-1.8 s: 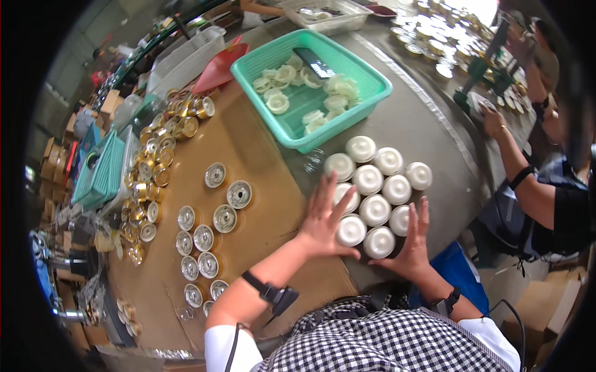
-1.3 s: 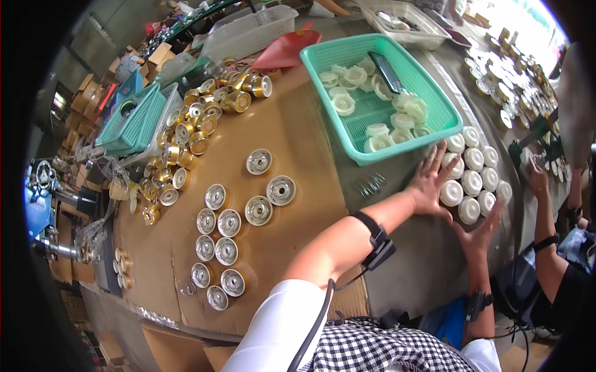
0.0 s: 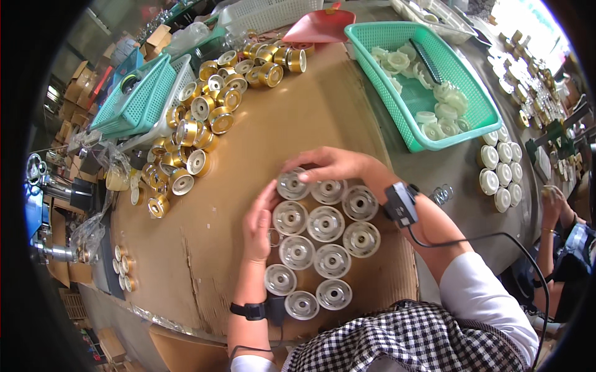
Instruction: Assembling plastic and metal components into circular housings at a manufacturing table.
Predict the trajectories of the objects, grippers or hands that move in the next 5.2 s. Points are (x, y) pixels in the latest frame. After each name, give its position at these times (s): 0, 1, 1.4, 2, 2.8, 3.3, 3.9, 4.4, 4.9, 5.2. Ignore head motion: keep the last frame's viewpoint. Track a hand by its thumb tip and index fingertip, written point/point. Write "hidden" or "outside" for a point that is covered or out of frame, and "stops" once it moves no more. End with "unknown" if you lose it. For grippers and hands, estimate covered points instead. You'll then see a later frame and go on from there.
round gold metal housing: (293, 184) (345, 203) stops
round gold metal housing: (329, 189) (368, 203) (385, 210) stops
round gold metal housing: (360, 203) (391, 227) (404, 237) stops
round gold metal housing: (290, 218) (328, 236) stops
round gold metal housing: (326, 224) (363, 244) stops
round gold metal housing: (361, 239) (398, 272) stops
round gold metal housing: (297, 252) (315, 269) stops
round gold metal housing: (332, 261) (365, 280) stops
round gold metal housing: (279, 280) (301, 291) stops
round gold metal housing: (302, 305) (314, 318) stops
round gold metal housing: hidden hidden (276, 160) (361, 169) stops
round gold metal housing: hidden hidden (253, 177) (319, 181) (321, 177) (337, 195) (337, 195) (337, 195) (323, 185) (321, 189)
round gold metal housing: hidden (216, 162) (249, 196) (305, 200) (299, 210) (294, 216) stops
round gold metal housing: hidden hidden (220, 192) (241, 215) stops
round gold metal housing: hidden (213, 123) (263, 114) stops
bunch of wire springs: (441, 194) (441, 194) hidden hidden (431, 194) (438, 197) (438, 200) (419, 207) hidden hidden
small wire spring ring: (274, 238) (301, 246) stops
left hand: (264, 208)/(274, 182) (219, 168)/(199, 148) (252, 199)/(241, 186) (298, 204)/(298, 184) (331, 192)/(307, 174) (414, 249)/(412, 210) (355, 159)/(350, 137) (335, 165)/(327, 138) (291, 247)/(283, 232) (305, 252)/(301, 245)
right hand: (301, 182)/(286, 174) (231, 132)/(220, 107) (287, 176)/(276, 150) (394, 176)/(384, 166) (432, 203)/(435, 181) (436, 201)/(437, 190) (434, 214)/(440, 187) (425, 199)/(415, 196) (324, 185)/(316, 157) (327, 193)/(321, 164)

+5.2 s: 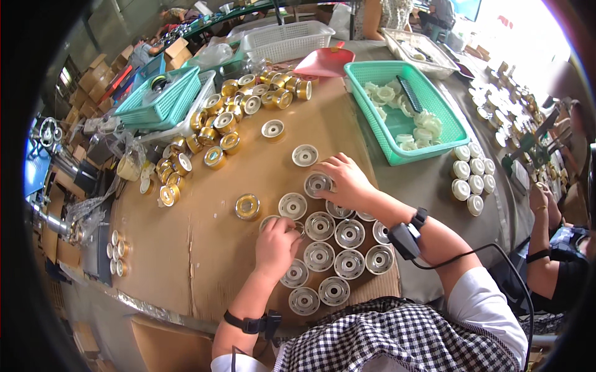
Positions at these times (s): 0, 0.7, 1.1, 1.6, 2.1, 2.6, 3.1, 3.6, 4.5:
round gold metal housing: (384, 232) (384, 232) (384, 232) (384, 232) (384, 232) (384, 232) (384, 232) (387, 229) (461, 208)
white plastic cap: hidden hidden hidden hidden (413, 129) (354, 160) (385, 163) stops
left hand: (299, 242)/(297, 235) (300, 202)/(293, 183) (410, 146)/(405, 117) (420, 156)/(396, 121) (423, 125)/(409, 111) (353, 160)/(337, 133) (363, 167)/(363, 151) (351, 165)/(352, 160) (333, 209)/(358, 226)
right hand: (322, 193)/(319, 168) (454, 245)/(454, 231) (418, 118)/(428, 109) (402, 125)/(407, 124) (407, 122)/(394, 103) (340, 134)/(344, 132) (390, 193)/(406, 167) (376, 239)/(384, 213) (391, 228)/(401, 193)

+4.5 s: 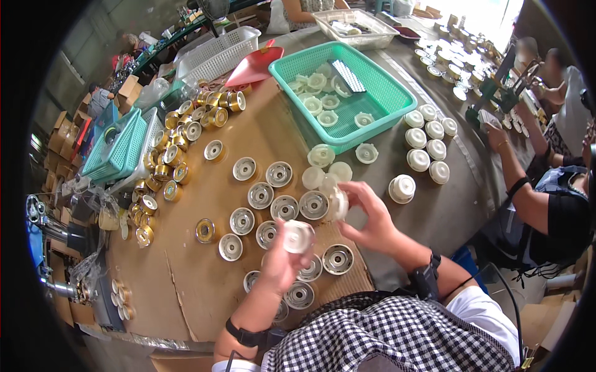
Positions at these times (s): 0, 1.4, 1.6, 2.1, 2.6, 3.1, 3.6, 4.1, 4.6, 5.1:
round gold metal housing: (284, 209) (292, 211) (315, 208) (357, 188) stops
round gold metal housing: (308, 236) (308, 236) (308, 236) (308, 236) (308, 236) (308, 236) (319, 238) (351, 205) (364, 204) (364, 204)
round gold metal housing: (337, 259) (337, 259) (337, 259) (341, 259) (389, 219) (397, 213) stops
round gold metal housing: (309, 267) (309, 267) (309, 267) (309, 267) (309, 267) (309, 267) (309, 267) (308, 267) (307, 266) (334, 222)
white plastic cap: (367, 153) (367, 153) (367, 153) (367, 153) (367, 153) (366, 158) (375, 182) (379, 183) (306, 268) (334, 222)
white plastic cap: (313, 178) (313, 178) (313, 178) (313, 178) (316, 179) (316, 188) (318, 237) (351, 205) (364, 203) (364, 203)
white plastic cap: (329, 184) (329, 184) (328, 190) (343, 257) (388, 218) (397, 212) stops
left hand: (275, 219)/(306, 228) (295, 219)/(293, 189) (315, 219)/(312, 186) (360, 200)/(354, 167) (322, 189)/(313, 169) (320, 198)/(308, 179) (319, 252)/(315, 226) (355, 216)/(349, 191) (267, 243)/(259, 228) (269, 289)/(243, 271)
right hand: (340, 222)/(340, 185) (361, 206)/(356, 174) (336, 206)/(329, 183) (345, 274)/(341, 245) (387, 232)/(391, 210) (366, 165)/(368, 151) (374, 188)/(376, 174) (372, 198)/(376, 190) (307, 286)/(293, 264) (332, 233)/(326, 210)

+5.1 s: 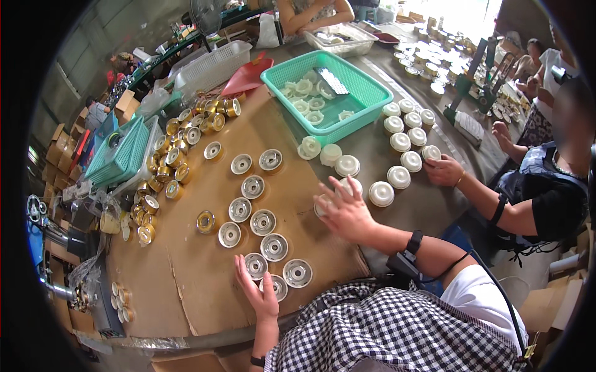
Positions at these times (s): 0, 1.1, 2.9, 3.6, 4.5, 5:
round gold metal housing: (254, 266) hidden (296, 224) (296, 224) (297, 226) (295, 237)
round gold metal housing: (297, 272) (297, 272) (337, 251) (385, 198) (391, 201) (391, 201)
round gold metal housing: (274, 288) (307, 259) (308, 251) (364, 212) stops
white plastic cap: (309, 148) (311, 149) (308, 249) (364, 211) stops
white plastic cap: (331, 154) (341, 160) (336, 250) (385, 197) (391, 200) (391, 200)
white plastic cap: hidden hidden (311, 150) (311, 150) (295, 223) (294, 236)
left hand: (266, 274)/(241, 258) (321, 158)/(303, 143) (315, 262)/(300, 241) (369, 225)/(354, 194) (281, 233)/(271, 220) (297, 252)/(288, 231)
right hand: (324, 219)/(317, 197) (340, 172)/(342, 151) (345, 262)/(332, 241) (377, 205)/(367, 182) (311, 221)/(304, 218) (303, 253)/(282, 230)

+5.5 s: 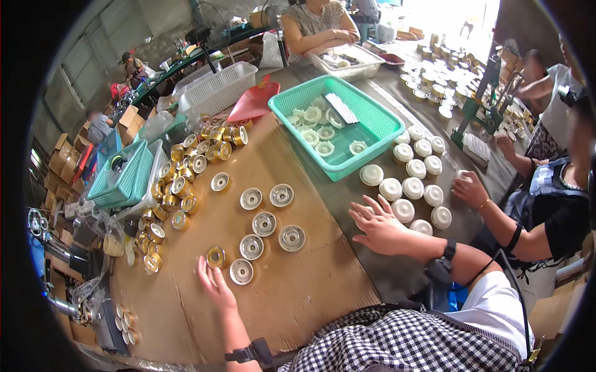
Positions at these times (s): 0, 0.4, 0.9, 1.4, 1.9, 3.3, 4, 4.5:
round gold metal housing: (292, 238) (292, 238) (292, 238) (292, 238) (292, 238) (292, 238) (311, 231) (312, 229)
round gold metal housing: (251, 246) (251, 246) (251, 246) (273, 250) (299, 258) (307, 254) stops
round gold metal housing: (241, 272) (241, 272) (252, 274) (263, 276) (285, 282) (289, 280) stops
round gold metal housing: (216, 257) (216, 257) (221, 252) (247, 251) (273, 258) (274, 253) stops
white plastic cap: hidden hidden hidden hidden (308, 116) (249, 230) (311, 230) (312, 228)
white plastic cap: hidden hidden hidden hidden (303, 119) (226, 299) (291, 275) (296, 278)
white plastic cap: hidden hidden hidden hidden (305, 119) (240, 287) stops
left hand: (215, 270)/(202, 258) (213, 249)/(205, 233) (212, 252)/(211, 239) (244, 249)/(241, 234) (268, 255)/(262, 238) (212, 307)/(219, 292) (300, 284)/(285, 265) (304, 287)/(293, 271)
right hand: (357, 237)/(351, 210) (305, 134)/(299, 111) (298, 148)/(283, 130) (309, 153)/(300, 131) (311, 133)/(302, 113) (262, 238)/(250, 218) (320, 238)/(312, 219) (345, 149)/(333, 140)

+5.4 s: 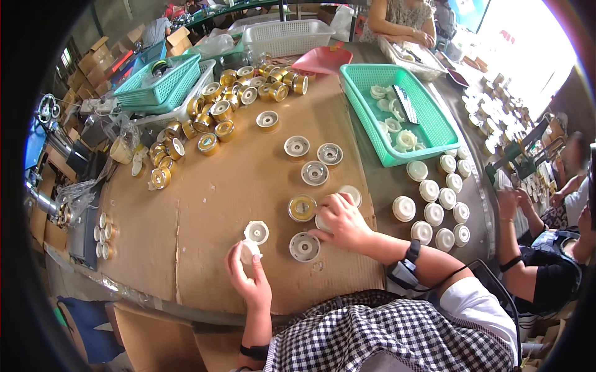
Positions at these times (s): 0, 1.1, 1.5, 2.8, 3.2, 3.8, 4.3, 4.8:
round gold metal housing: (330, 154) (330, 154) (330, 154) (334, 160) (352, 195) (364, 196) (382, 195) (378, 193)
round gold metal housing: (315, 173) (312, 178) (353, 203) hidden hidden hidden hidden hidden
round gold metal housing: (326, 221) (358, 203) (358, 203) hidden hidden hidden hidden hidden
round gold metal housing: (302, 208) (302, 208) (302, 208) (302, 208) (302, 207) (310, 200) (288, 201) (294, 199)
white-capped round housing: hidden (352, 230) (352, 230) (352, 230) (349, 236) (358, 228) (377, 225) (374, 221)
left hand: (254, 256)/(241, 245) (316, 188)/(315, 170) (353, 214)/(355, 196) (269, 246)/(255, 227) (314, 228)/(297, 191) (284, 184)/(318, 185) (284, 193)/(275, 186) (352, 242)/(380, 183)
right hand: (312, 233)/(318, 213) (360, 165)/(357, 146) (379, 146)/(377, 137) (328, 170)/(325, 146) (340, 243)/(338, 193) (348, 241)/(348, 204) (369, 232)/(379, 178) (415, 269)/(460, 236)

